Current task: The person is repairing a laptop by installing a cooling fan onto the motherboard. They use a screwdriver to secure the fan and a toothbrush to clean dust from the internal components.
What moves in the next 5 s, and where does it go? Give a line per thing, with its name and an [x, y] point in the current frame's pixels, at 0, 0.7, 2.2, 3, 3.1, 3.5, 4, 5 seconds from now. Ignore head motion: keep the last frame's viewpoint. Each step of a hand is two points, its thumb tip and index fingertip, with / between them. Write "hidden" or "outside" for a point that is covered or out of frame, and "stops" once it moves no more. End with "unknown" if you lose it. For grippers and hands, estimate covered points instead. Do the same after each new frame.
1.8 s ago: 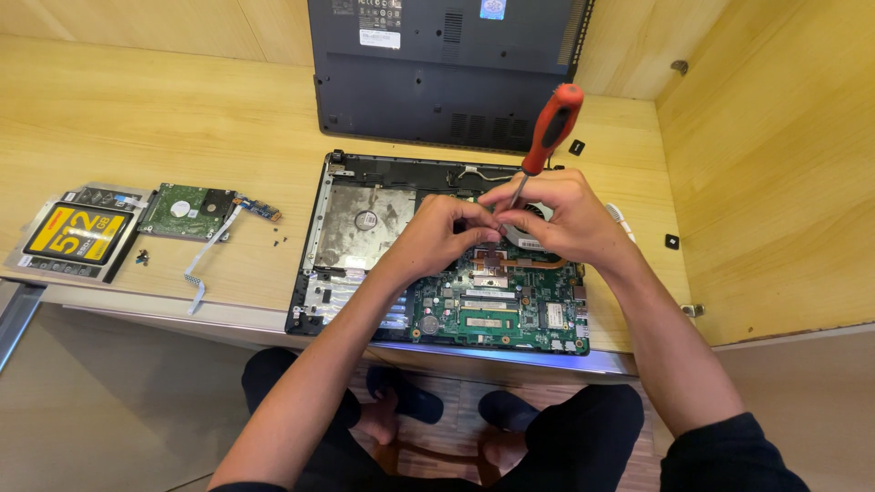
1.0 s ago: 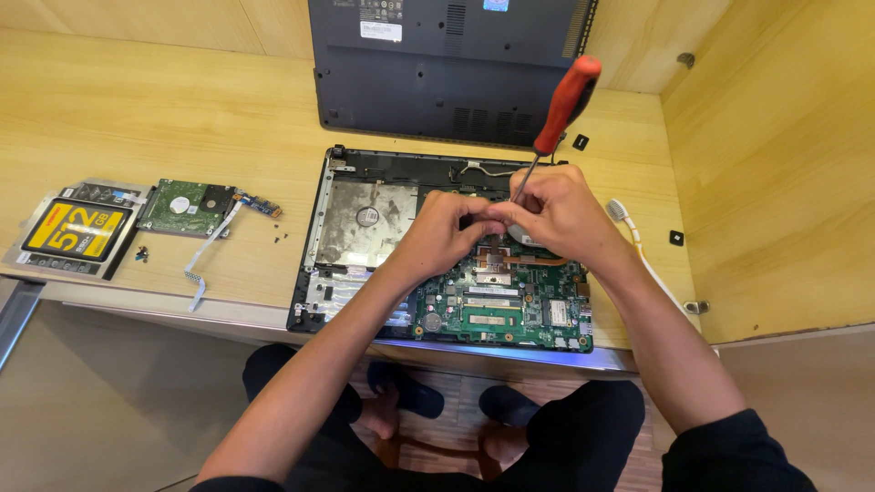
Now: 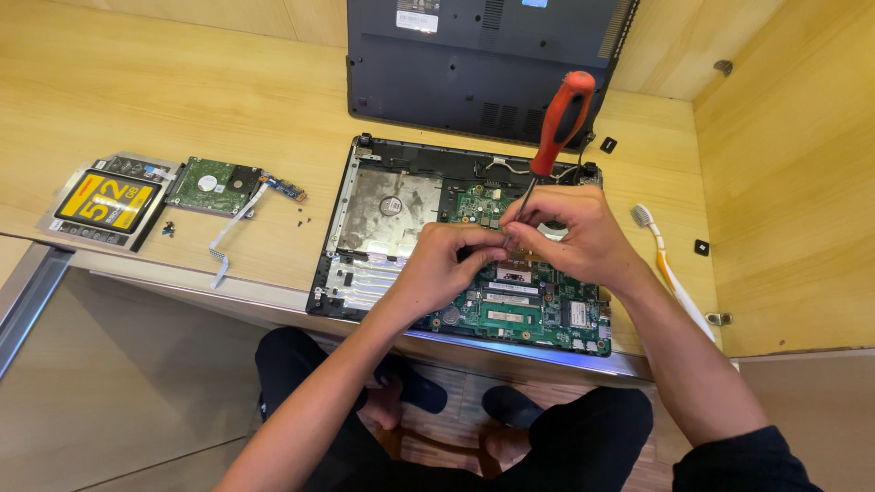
red-handled screwdriver: [541, 167] [547, 186] [560, 190] [546, 191] [545, 201] [594, 180] [604, 176] [596, 170]
left hand: [504, 253]/[516, 240] [502, 255]/[518, 245] [509, 255]/[520, 257] [513, 257]/[523, 253] [516, 260]/[521, 245] [548, 259]/[554, 249] stops
right hand: [510, 223]/[504, 223] [507, 233]/[504, 234] [505, 237]/[497, 239] [512, 245]/[505, 240] [507, 248]/[503, 242] [539, 247]/[542, 245] [546, 236]/[538, 240] [549, 234]/[545, 240]

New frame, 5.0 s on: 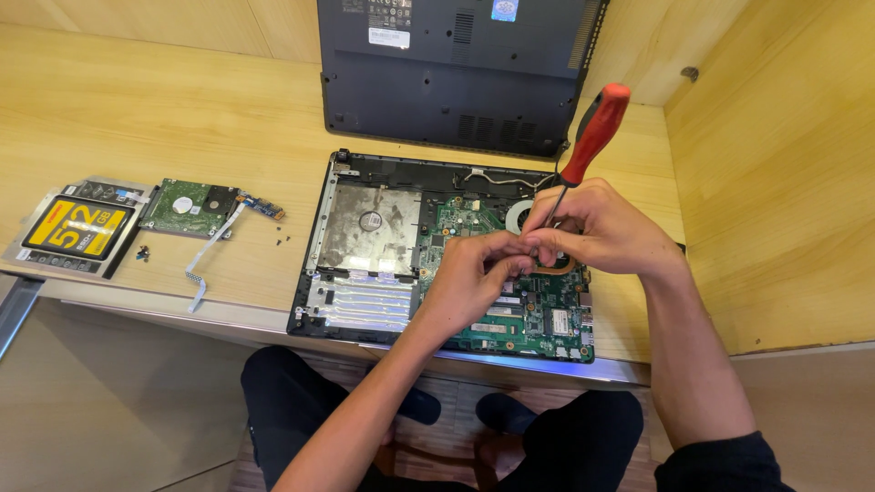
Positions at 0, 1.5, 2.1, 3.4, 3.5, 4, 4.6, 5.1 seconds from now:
red-handled screwdriver: [571, 176] [605, 201] [639, 202] [754, 178] [710, 202] [686, 219] [718, 237] [688, 238]
left hand: [531, 262]/[540, 255] [558, 267]/[573, 271] [562, 267]/[579, 254] [554, 250]/[556, 208] [577, 273]/[577, 206] [598, 273]/[607, 229] [580, 310]/[593, 262] [309, 251]/[312, 244]
right hand: [530, 241]/[526, 246] [565, 247]/[554, 236] [571, 239]/[584, 238] [723, 241]/[702, 230] [695, 262]/[676, 253] [678, 275]/[659, 270] [701, 281]/[682, 307] [674, 281]/[657, 295]

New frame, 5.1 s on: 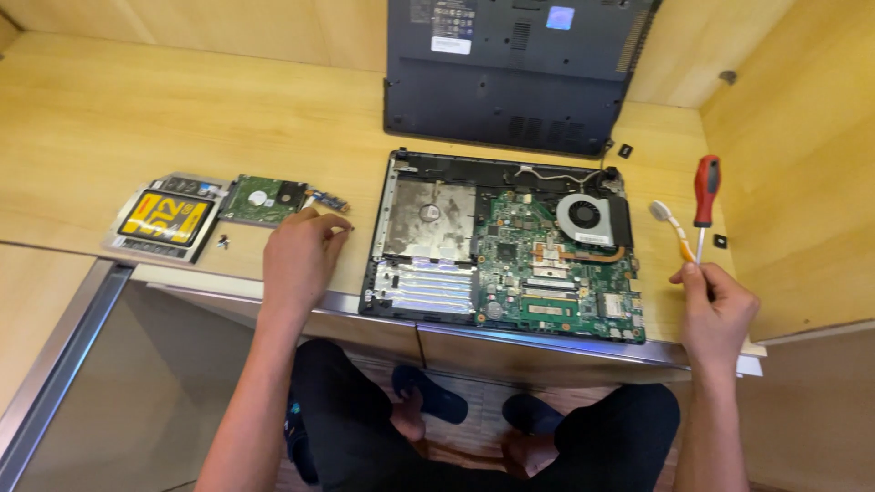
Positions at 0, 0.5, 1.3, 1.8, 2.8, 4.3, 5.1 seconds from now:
left hand: [345, 234]/[347, 229] [479, 231]/[477, 227] [636, 259]/[629, 251] [633, 259]/[622, 259] [640, 247]/[633, 246] [619, 258]/[625, 251] [622, 259]/[625, 262]

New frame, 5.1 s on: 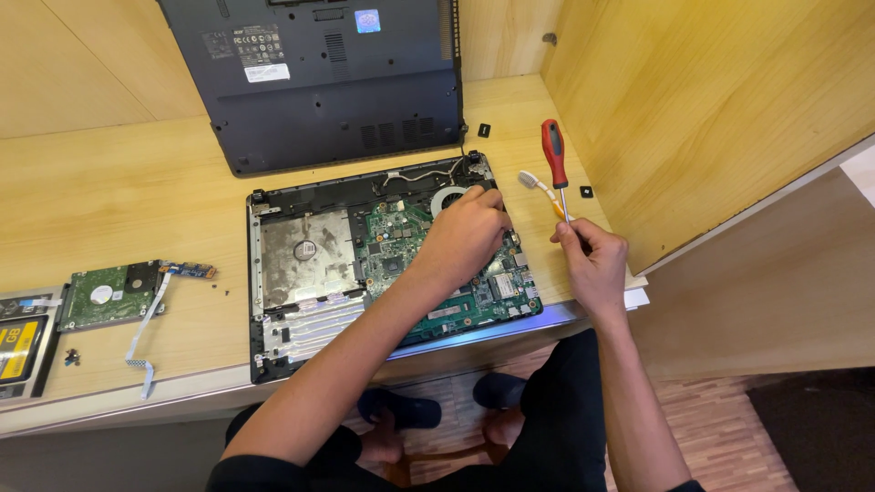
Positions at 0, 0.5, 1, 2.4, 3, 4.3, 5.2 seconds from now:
red-handled screwdriver: [561, 184] [560, 183] [574, 178] [599, 158] [600, 158] [637, 214] [576, 148]
left hand: [498, 232]/[502, 234] [500, 231]/[499, 230] [497, 239]/[500, 240] [501, 235]/[499, 234] [502, 230]/[499, 236] [504, 218]/[514, 219] [506, 221]/[510, 218]
right hand: [563, 223]/[553, 242] [561, 224]/[553, 243] [571, 222]/[560, 235] [545, 180]/[538, 195] [548, 183]/[540, 196] [574, 206]/[558, 214] [520, 185]/[530, 197]

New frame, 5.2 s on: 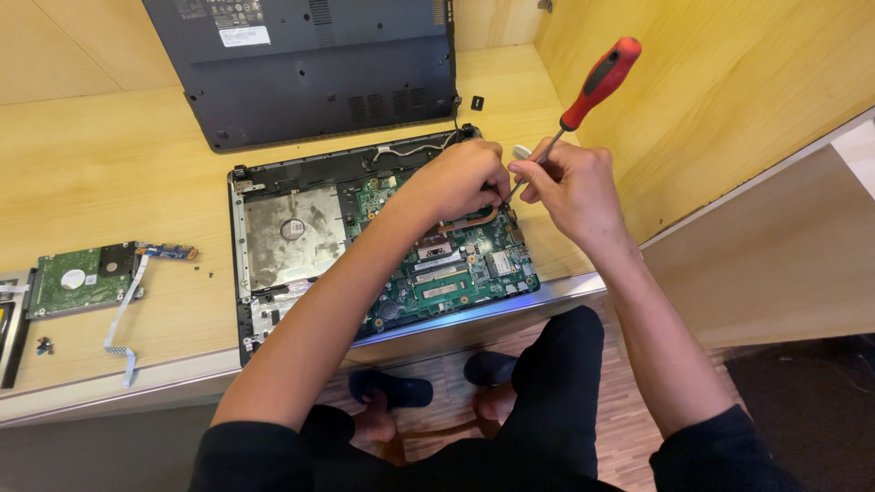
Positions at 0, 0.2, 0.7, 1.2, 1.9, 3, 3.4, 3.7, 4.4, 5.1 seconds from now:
red-handled screwdriver: [570, 123] [561, 121] [551, 110] [544, 112] [537, 115] [563, 118] [549, 111] [569, 126] [564, 124] [649, 167]
left hand: [497, 202]/[501, 198] [511, 201]/[514, 188] [514, 190]/[520, 184] [514, 196]/[517, 180] [520, 193]/[518, 179] [521, 193]/[530, 178] [525, 191]/[527, 188] [525, 194]/[534, 191] [528, 193]/[526, 194] [460, 215]/[467, 184]
right hand: [512, 163]/[522, 176] [507, 164]/[523, 176] [502, 154]/[512, 169] [508, 173]/[509, 168] [499, 170]/[506, 159] [522, 163]/[526, 158] [518, 167]/[522, 159] [527, 168]/[529, 166] [523, 175]/[523, 168] [561, 167]/[568, 173]

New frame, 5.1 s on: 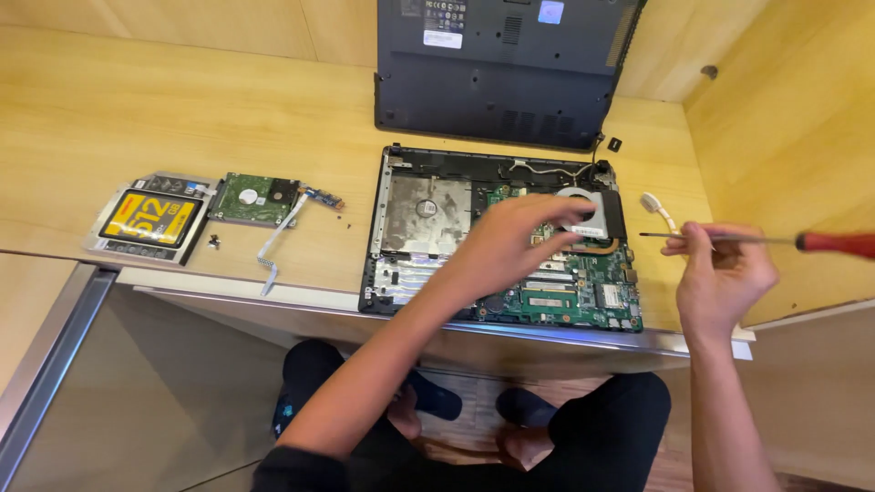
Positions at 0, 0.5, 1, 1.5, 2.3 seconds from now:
red-handled screwdriver: [798, 242] [789, 261] [781, 259] [782, 265] [778, 266]
left hand: [579, 238]/[594, 209] [324, 223]/[334, 216] [331, 225]/[328, 230] [540, 236]/[532, 239] [533, 230]/[533, 233]
right hand: [690, 218]/[698, 227] [691, 229]/[700, 239] [686, 233]/[691, 244] [688, 242]/[691, 252] [679, 242]/[684, 253]

